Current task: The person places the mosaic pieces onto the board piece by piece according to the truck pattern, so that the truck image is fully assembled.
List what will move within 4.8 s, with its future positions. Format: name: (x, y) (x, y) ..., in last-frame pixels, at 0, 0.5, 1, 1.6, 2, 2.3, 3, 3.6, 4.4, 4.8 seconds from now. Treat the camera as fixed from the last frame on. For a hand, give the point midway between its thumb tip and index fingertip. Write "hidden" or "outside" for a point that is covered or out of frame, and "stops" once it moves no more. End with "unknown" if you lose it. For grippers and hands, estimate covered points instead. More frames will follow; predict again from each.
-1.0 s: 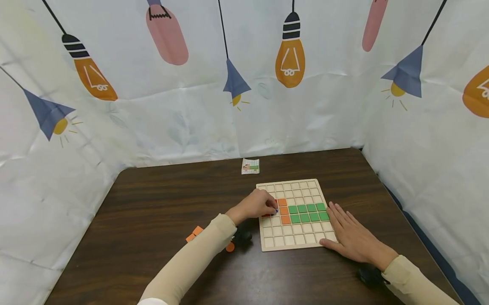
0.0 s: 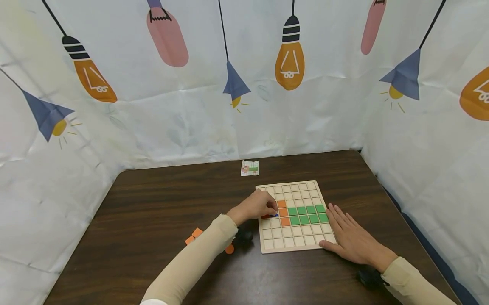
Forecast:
orange square tile: (197, 233) (197, 233) (197, 233) (197, 233) (197, 233) (197, 233) (197, 233) (199, 231) (208, 227) (219, 223)
left hand: (271, 215) (266, 212) (251, 210) (234, 219) (222, 225) (208, 226) (191, 237) (191, 235) (202, 231) (213, 227)

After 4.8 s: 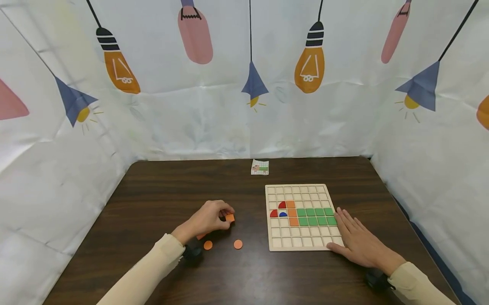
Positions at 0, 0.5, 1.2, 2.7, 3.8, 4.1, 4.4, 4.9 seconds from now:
orange square tile: (230, 218) (242, 217) (258, 217) (284, 221) stops
left hand: (223, 221) (236, 220) (253, 221) (280, 223) (270, 218) (259, 214) (244, 211) (223, 212)

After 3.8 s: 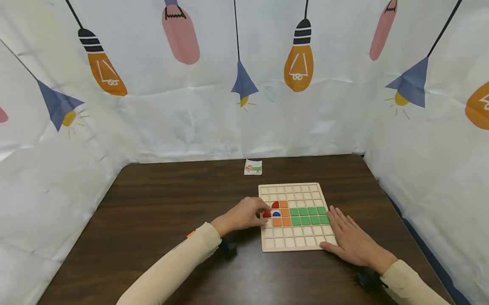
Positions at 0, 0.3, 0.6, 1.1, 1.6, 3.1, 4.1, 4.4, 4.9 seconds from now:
orange square tile: (191, 236) (191, 236) (191, 236) (191, 236) (191, 236) (193, 233) (214, 223) (220, 220) (233, 218)
left hand: (263, 219) (251, 215) (236, 212) (215, 215) (197, 225) (186, 237) (208, 227) (215, 223) (228, 221)

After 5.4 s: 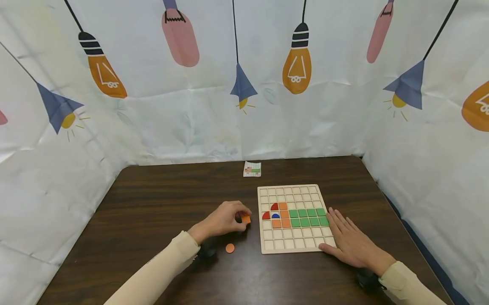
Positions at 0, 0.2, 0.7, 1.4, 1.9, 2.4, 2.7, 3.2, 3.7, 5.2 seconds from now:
orange square tile: (246, 219) (251, 220) (259, 221) (267, 223) stops
left hand: (240, 223) (245, 223) (254, 224) (263, 226) (263, 227) (260, 225) (251, 222) (233, 227) (225, 241) (228, 249)

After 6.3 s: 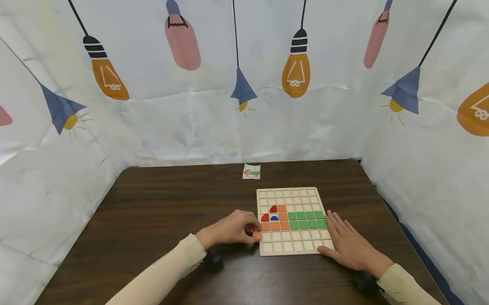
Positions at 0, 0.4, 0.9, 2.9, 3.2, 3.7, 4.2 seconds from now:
orange round piece: (257, 235) (269, 233) (286, 231) (316, 233) stops
left hand: (252, 239) (265, 237) (282, 234) (314, 237) (310, 233) (283, 226) (247, 225)

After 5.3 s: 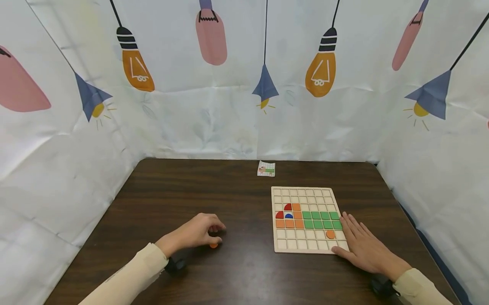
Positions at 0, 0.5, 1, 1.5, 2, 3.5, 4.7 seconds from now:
orange round piece: (214, 244) (214, 242) (215, 241) (226, 234) (241, 229) (288, 231) (291, 232)
left hand: (215, 238) (208, 247) (209, 245) (220, 239) (236, 235) (284, 234) (278, 229)

